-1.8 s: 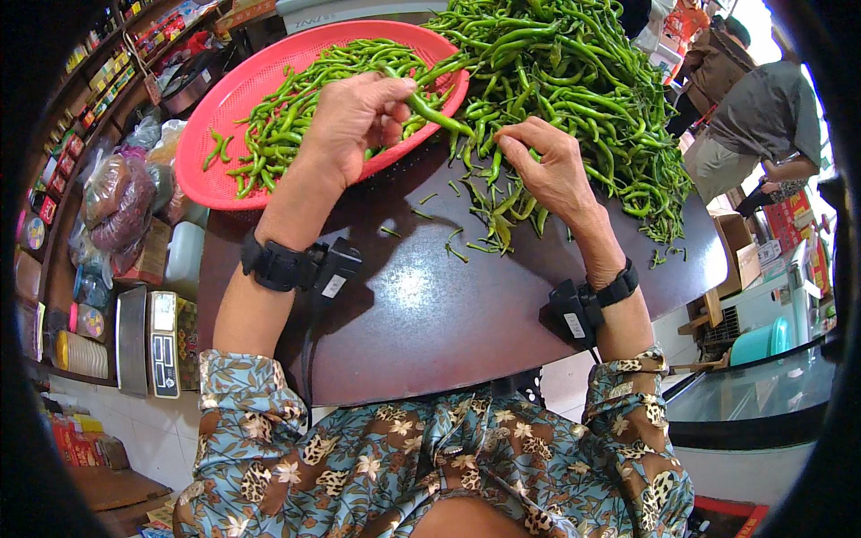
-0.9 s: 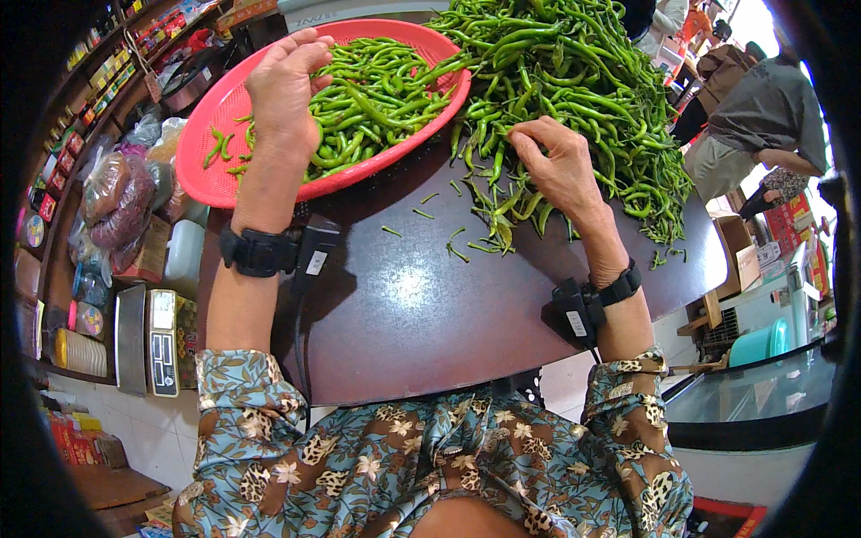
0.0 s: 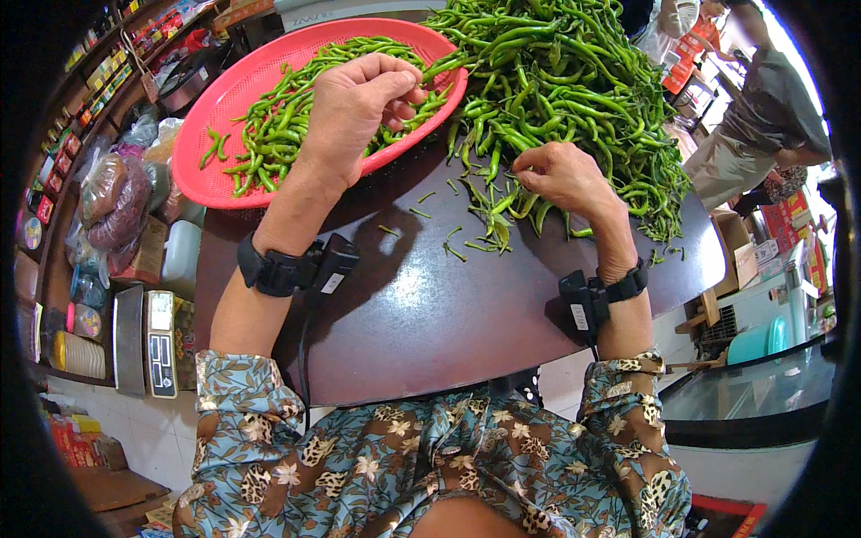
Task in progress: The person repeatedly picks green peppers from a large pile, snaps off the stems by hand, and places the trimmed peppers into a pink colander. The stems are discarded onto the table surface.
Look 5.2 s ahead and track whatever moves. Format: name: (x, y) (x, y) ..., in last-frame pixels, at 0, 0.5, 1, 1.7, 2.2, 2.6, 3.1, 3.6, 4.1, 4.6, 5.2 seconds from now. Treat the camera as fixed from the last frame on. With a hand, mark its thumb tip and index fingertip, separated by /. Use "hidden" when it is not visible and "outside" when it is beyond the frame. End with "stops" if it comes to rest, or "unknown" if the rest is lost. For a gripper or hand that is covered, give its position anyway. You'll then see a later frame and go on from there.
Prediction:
withered green pepper: hidden hidden hidden hidden (481, 165) (494, 129) (498, 115) (487, 106) (474, 93) (486, 134) (486, 150)
left hand: (409, 73)/(418, 79) (414, 73)/(421, 80) (419, 73)/(428, 83) (426, 83)/(432, 88) (434, 90)/(439, 98) (437, 98)/(442, 106) (469, 155)/(468, 136) (476, 147)/(468, 155) (464, 130)/(453, 138) (468, 154)/(458, 151) (477, 159)/(470, 147)
right hand: (525, 175)/(521, 172) (476, 181)/(469, 174) (472, 173)/(463, 166) (478, 184)/(472, 178) (497, 150)/(492, 145) (535, 115)/(528, 110) (560, 96)/(552, 87) (560, 92)/(551, 86) (522, 118)/(515, 112) (505, 149)/(498, 120) (513, 163)/(514, 148)

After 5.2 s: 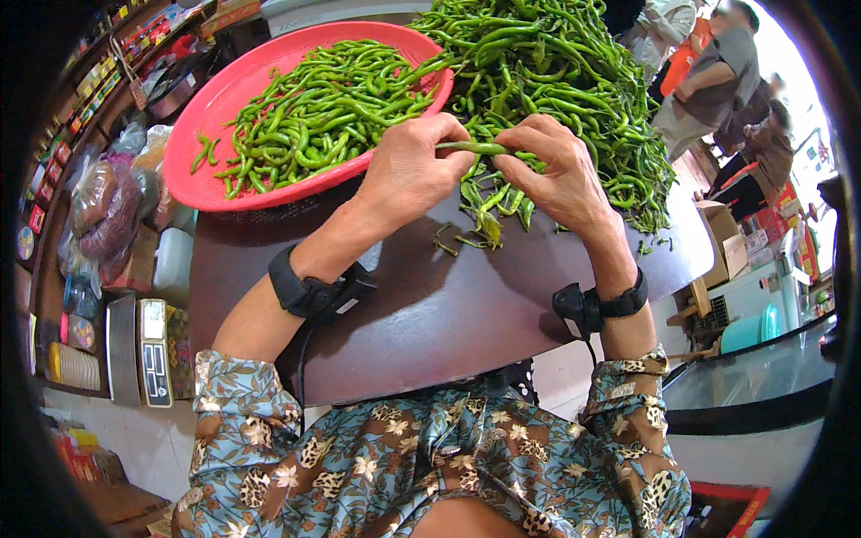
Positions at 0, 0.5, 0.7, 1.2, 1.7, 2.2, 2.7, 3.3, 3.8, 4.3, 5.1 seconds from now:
curved light green pepper: (579, 228) (579, 228) (579, 228) (579, 228) (579, 228) (579, 228) (579, 228) (570, 196) (453, 81) (414, 104) (413, 94)
left hand: (469, 157)/(462, 146) (460, 147)/(455, 150) (458, 150)/(453, 153) (454, 147)/(449, 152) (438, 116)/(440, 126) (417, 91)/(425, 106) (415, 98)/(425, 109) (428, 109)/(435, 124) (432, 101)/(437, 102) (437, 112)/(443, 108) (428, 99)/(435, 88)
right hand: (504, 160)/(505, 145) (657, 179)/(657, 176) (670, 210)/(670, 208) (688, 203)/(684, 191) (589, 173)/(586, 165) (509, 126)/(505, 123) (581, 212)/(575, 208) (590, 211)/(592, 208) (472, 115)/(471, 115) (451, 125)/(445, 134) (464, 118)/(459, 131)

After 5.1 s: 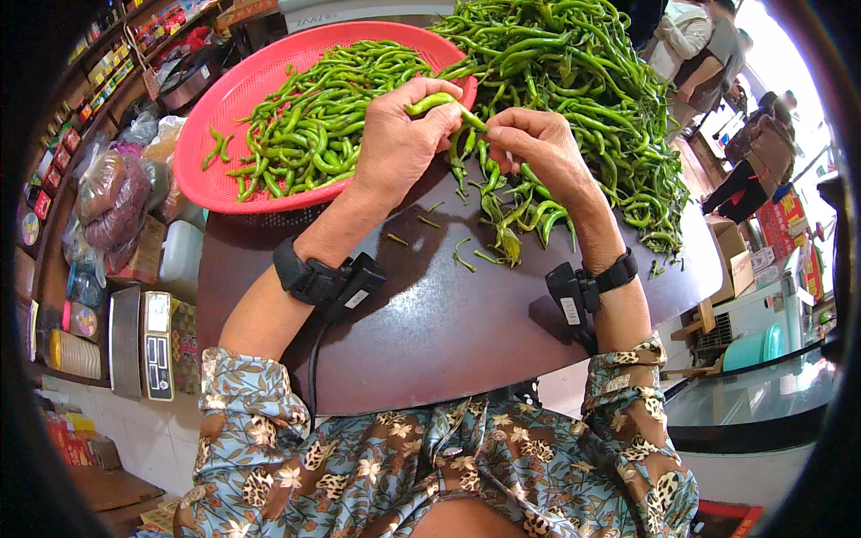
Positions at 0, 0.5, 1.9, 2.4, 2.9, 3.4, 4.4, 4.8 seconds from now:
curved light green pepper: (441, 101) (469, 94) (488, 141) (490, 141) (491, 140) (488, 137) hidden hidden
left hand: (458, 107)/(464, 96) (457, 117)/(465, 98) (481, 138)/(482, 151) (485, 143)/(483, 151) (485, 142)/(485, 150) (482, 140)/(480, 147) (471, 141)/(461, 148) (471, 143)/(460, 148)
right hand: (492, 128)/(486, 141) (521, 108)/(509, 111) (502, 142)/(493, 152) (503, 143)/(495, 153) (501, 143)/(494, 150) (499, 140)/(495, 152) (493, 139)/(489, 147) (494, 138)/(488, 146)

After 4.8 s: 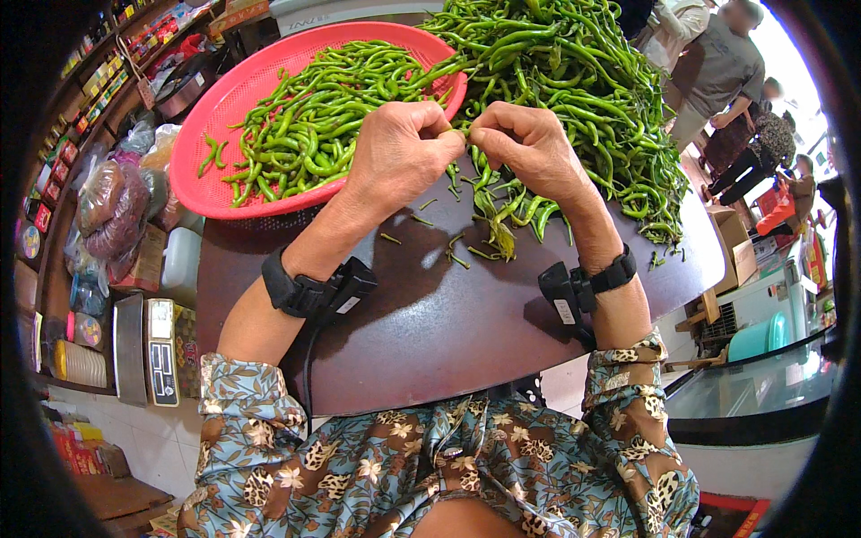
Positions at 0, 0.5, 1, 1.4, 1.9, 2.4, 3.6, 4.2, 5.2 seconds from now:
curved light green pepper: hidden (460, 126) (426, 187) (427, 177) (426, 173) (423, 174) (421, 143) (417, 128) (437, 159)
left hand: (454, 141)/(444, 145) (456, 128)/(447, 137) (457, 130)/(448, 152) (451, 128)/(447, 152) (454, 120)/(454, 145) (452, 128)/(454, 150) (454, 130)/(452, 146) (449, 123)/(447, 141) (454, 110)/(460, 126)
right hand: (476, 134)/(471, 143) (474, 130)/(468, 127) (470, 139)/(465, 125) (471, 142)/(462, 128) (471, 142)/(463, 130) (470, 147)/(461, 133) (472, 144)/(465, 125) (472, 144)/(468, 130) (484, 137)/(482, 131)

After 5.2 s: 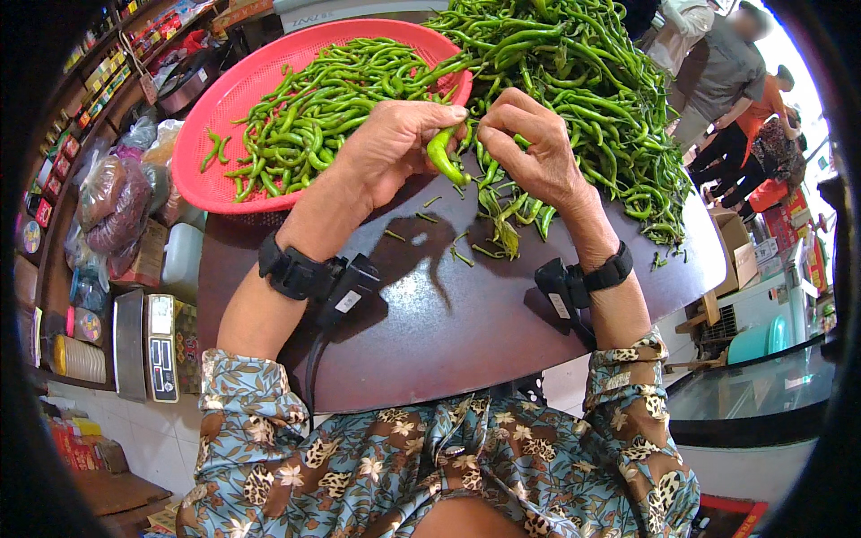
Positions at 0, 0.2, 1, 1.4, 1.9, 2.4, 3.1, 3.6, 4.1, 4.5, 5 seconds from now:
wilted pepper leaf sprig: (507, 237) (507, 237) (507, 237) (507, 237) (507, 237) (507, 237) (494, 197) (453, 176) (511, 231) (511, 231) (496, 210)
left hand: (457, 108)/(463, 124) (436, 89)/(434, 98) (293, 26)/(281, 16) (308, 30)/(306, 19) (355, 41)/(366, 32) (387, 50)/(398, 45) (391, 49)/(402, 46) (396, 50)/(409, 47) unknown
right hand: (486, 135)/(484, 130) (485, 139)/(484, 132) (483, 140)/(486, 135) (477, 163)/(483, 162) (490, 169)/(499, 168) (496, 212)/(511, 201) (494, 165)/(492, 161) (470, 196)/(455, 170) (483, 194)/(487, 195) (478, 201)/(469, 187) (498, 170)/(487, 164)

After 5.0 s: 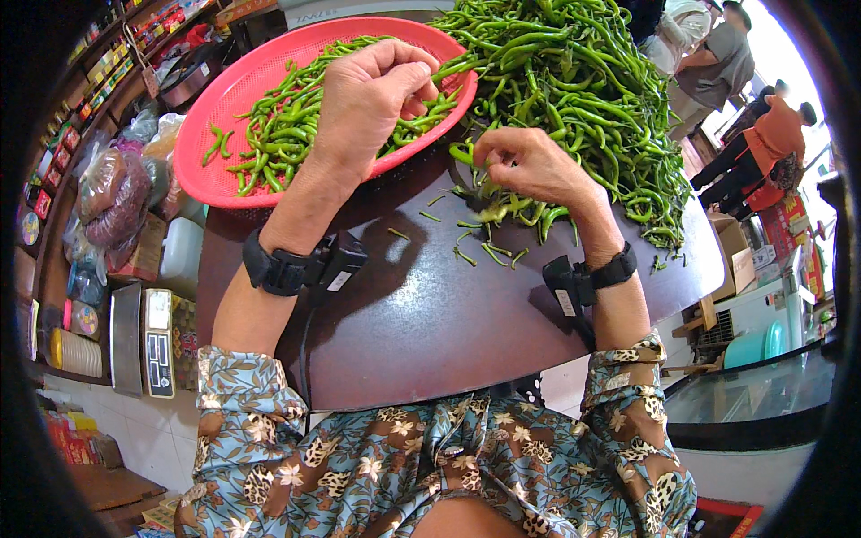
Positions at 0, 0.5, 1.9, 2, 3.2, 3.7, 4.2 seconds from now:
long curved green pepper: (461, 155) (447, 154) (460, 123) (463, 124) (460, 104) stops
wilted pepper leaf sprig: (495, 210) (527, 165) hidden hidden hidden hidden hidden
left hand: (427, 66)/(438, 70) (470, 123)/(469, 122) (470, 132)/(469, 127) (471, 133)/(469, 130) (454, 103)/(451, 111) (451, 105)/(454, 107) (451, 108)/(455, 101)
right hand: (498, 170)/(487, 164) (504, 119)/(493, 119) (502, 115)/(504, 119) (501, 114)/(502, 119) (486, 200)/(488, 197) (495, 188)/(513, 193) (492, 183)/(487, 176)

